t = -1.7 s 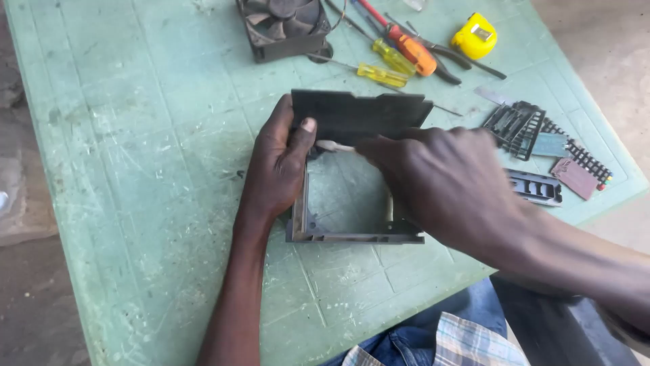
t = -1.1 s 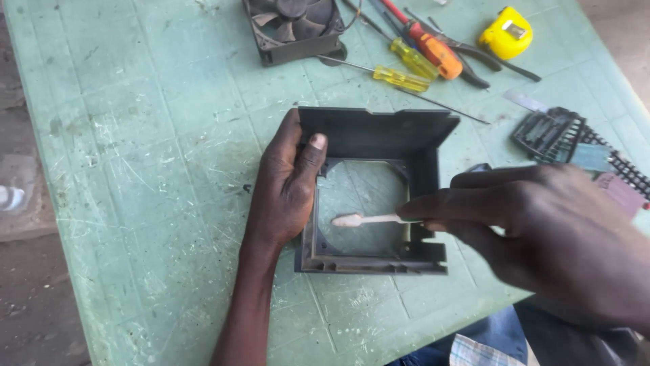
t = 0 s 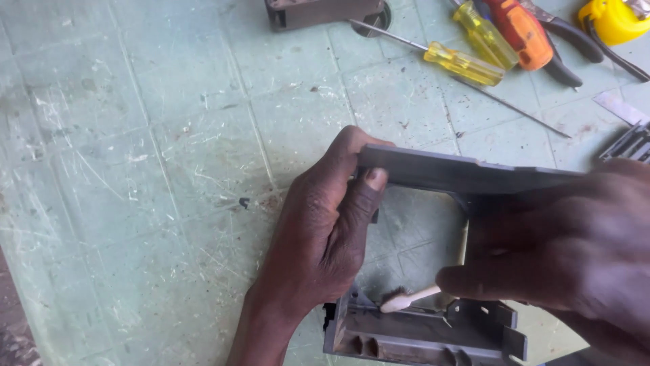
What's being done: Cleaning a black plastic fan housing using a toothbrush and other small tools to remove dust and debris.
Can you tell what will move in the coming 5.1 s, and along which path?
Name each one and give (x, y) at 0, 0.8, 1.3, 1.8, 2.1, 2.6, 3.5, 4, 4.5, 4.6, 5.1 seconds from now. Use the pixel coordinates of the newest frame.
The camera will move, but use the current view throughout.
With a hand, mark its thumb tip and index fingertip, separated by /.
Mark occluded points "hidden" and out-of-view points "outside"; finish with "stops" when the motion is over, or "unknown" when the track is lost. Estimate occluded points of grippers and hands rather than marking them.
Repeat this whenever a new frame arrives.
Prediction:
black plastic fan housing: (432, 254) (434, 260) (436, 261) (423, 245) (375, 219) outside (432, 277) (455, 282) (442, 261) (438, 256) (436, 271)
green and white toothbrush: (437, 290) (444, 250) (418, 315) (556, 271) outside (570, 347) (545, 280) (468, 353) outside (631, 315) outside
left hand: (378, 170)/(390, 178) (382, 175)/(379, 191) (380, 179)/(381, 146) (347, 170)/(353, 179) (303, 287)/(269, 254) outside/(292, 255) (382, 230)/(418, 188) (394, 223)/(411, 191) (412, 216)/(467, 154) (417, 207)/(469, 151) (460, 201)/(439, 207)
right hand: (488, 294)/(431, 276) (490, 299)/(450, 267) (481, 304)/(431, 284) (637, 362)/(611, 269) outside outside/(597, 358) (556, 326)/(521, 281) (531, 363)/(484, 331) outside outside/(641, 304) (627, 323)/(616, 294)

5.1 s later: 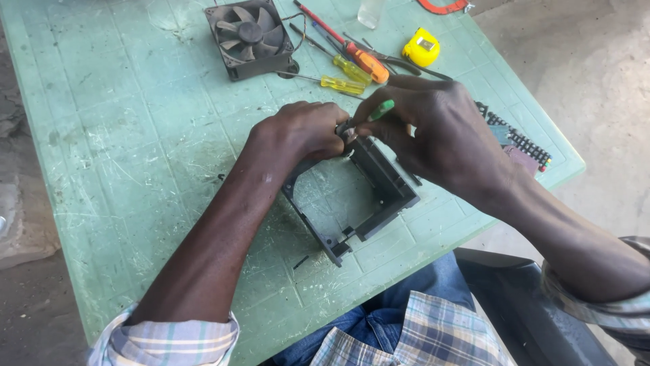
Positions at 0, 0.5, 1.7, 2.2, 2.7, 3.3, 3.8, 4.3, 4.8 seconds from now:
black plastic fan housing: (348, 193) (347, 192) (369, 184) (352, 185) (353, 207) (338, 175) (301, 146) (280, 149) (264, 152)
green and white toothbrush: (368, 120) (355, 115) (428, 133) (588, 148) (522, 185) (394, 168) (384, 193) (331, 209) (326, 222)
left hand: (340, 138)/(334, 147) (331, 139)/(335, 151) (350, 138)/(350, 132) (339, 146)/(350, 123) (286, 296)/(224, 211) (389, 258)/(296, 127) (304, 204)/(312, 149) (271, 186)/(283, 140) (236, 207)/(243, 130)
right hand: (356, 122)/(360, 120) (357, 103)/(364, 123) (413, 118)/(415, 129) (646, 77)/(582, 132) (563, 133)/(526, 164) (418, 176)/(410, 176) (398, 209)/(405, 206) (353, 216)/(332, 205) (351, 222)/(331, 216)

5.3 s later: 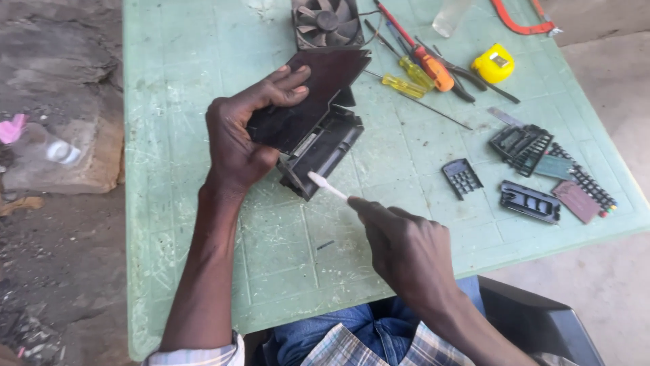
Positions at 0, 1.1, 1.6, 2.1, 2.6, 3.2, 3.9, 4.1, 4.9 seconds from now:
black plastic fan housing: (308, 122) (310, 116) (310, 113) (305, 105) (317, 105) (324, 115) (323, 107) stops
green and white toothbrush: (349, 200) (365, 197) (366, 199) (335, 215) (342, 238) (339, 219) (344, 199) (368, 225) (365, 204)
left hand: (286, 143)/(303, 98) (271, 141)/(298, 91) (269, 141)/(297, 89) (268, 136)/(291, 92) (278, 145)/(302, 92) (290, 158)/(314, 97) (285, 150)/(308, 93) (282, 149)/(307, 93) (281, 143)/(298, 95)
right hand: (369, 219)/(351, 206) (379, 203)/(366, 193) (386, 209)/(370, 201) (357, 243)/(340, 219) (365, 263)/(346, 246) (364, 248)/(341, 217) (364, 230)/(342, 210) (382, 230)/(365, 217) (377, 222)/(352, 207)

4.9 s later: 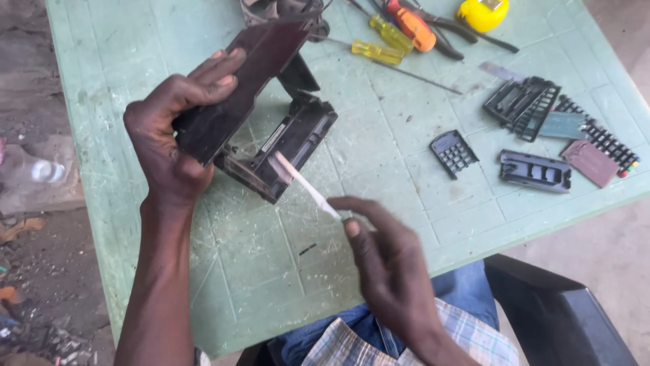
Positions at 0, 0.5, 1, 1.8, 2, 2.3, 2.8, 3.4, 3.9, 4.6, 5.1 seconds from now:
black plastic fan housing: (259, 110) (275, 116) (270, 115) (284, 121) (285, 115) (297, 105) (301, 108) (304, 101) (303, 97) (314, 69) (312, 82)
green and white toothbrush: (333, 211) (304, 239) (305, 241) (335, 220) (397, 168) (363, 166) (355, 178) (367, 160) (379, 136) (368, 133) (377, 113)
left hand: (193, 175)/(231, 99) (217, 179)/(240, 107) (219, 167)/(238, 108) (253, 200)/(284, 113) (259, 110)/(280, 66) (270, 90)/(321, 38) (273, 98)/(321, 40) (272, 97)/(318, 35) (284, 54)/(337, 22) (321, 12)/outside (337, 35)/(334, 44)
right hand: (346, 233)/(321, 215) (308, 256)/(294, 232) (318, 265)/(298, 255) (355, 232)/(336, 218) (408, 182)/(389, 167) (379, 181)/(361, 164) (374, 190)/(355, 177) (385, 174)/(368, 156) (397, 153)/(374, 144) (398, 152)/(375, 133) (387, 129)/(376, 115)

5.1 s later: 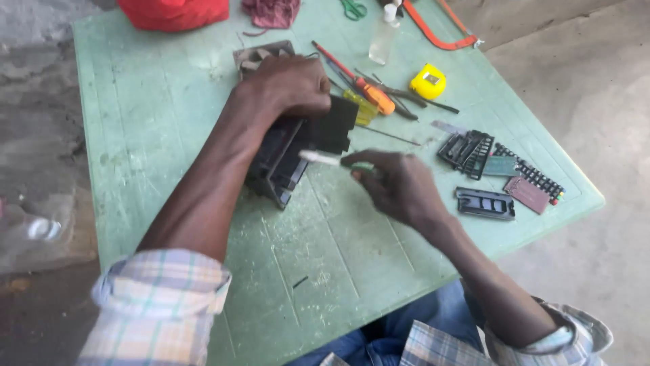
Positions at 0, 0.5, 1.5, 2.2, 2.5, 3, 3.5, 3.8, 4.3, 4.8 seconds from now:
black plastic fan housing: (295, 142) (301, 150) (289, 195) (300, 183) (296, 177) (298, 175) (304, 176) (297, 170) (301, 173) (299, 177)
green and white toothbrush: (345, 164) (312, 186) (368, 133) (356, 210) (336, 237) (349, 251) (324, 240) (318, 239) (346, 195) (349, 186)
left hand: (312, 109)/(310, 116) (311, 112)/(304, 106) (323, 90)/(308, 87) (296, 177)/(271, 122) (296, 174)/(271, 122) (296, 173)/(270, 123) stops
right hand: (354, 175)/(345, 165) (332, 181)/(317, 170) (341, 151)/(345, 159) (367, 216)/(353, 206) (361, 235)/(345, 223) (379, 255)/(361, 243) (340, 248)/(325, 241) (338, 248)/(323, 238) (363, 207)/(348, 196) (369, 212)/(350, 188)

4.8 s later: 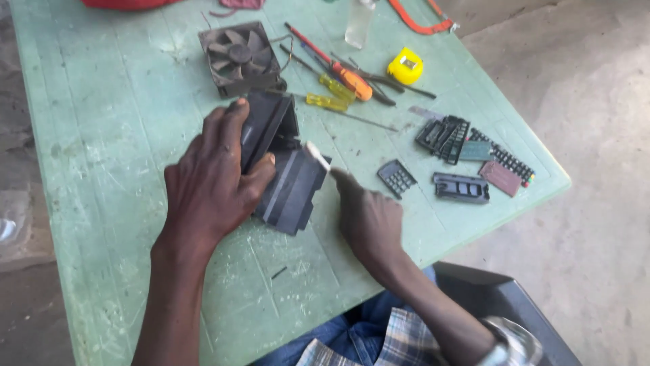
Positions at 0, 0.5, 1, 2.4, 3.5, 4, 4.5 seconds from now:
black plastic fan housing: (279, 163) (273, 149) (257, 153) (270, 174) (272, 174) (275, 164) (257, 175)
green and white toothbrush: (332, 171) (282, 203) (334, 167) (365, 204) (378, 216) stops
small clear bottle with white cap: (359, 22) (359, 22) (359, 22) (359, 22) (359, 22) (406, 75) (303, 179)
left hand: (271, 159)/(246, 104) (268, 157)/(241, 104) (248, 109)/(255, 72) (252, 172)/(251, 103) (253, 175)/(248, 108) (264, 166)/(250, 105) (260, 169)/(243, 111)
right hand: (353, 197)/(334, 173) (303, 240)/(290, 202) (345, 167)/(330, 161) (378, 216)/(381, 213) (376, 20)/outside (383, 104)/(382, 84) (306, 193)/(288, 172)

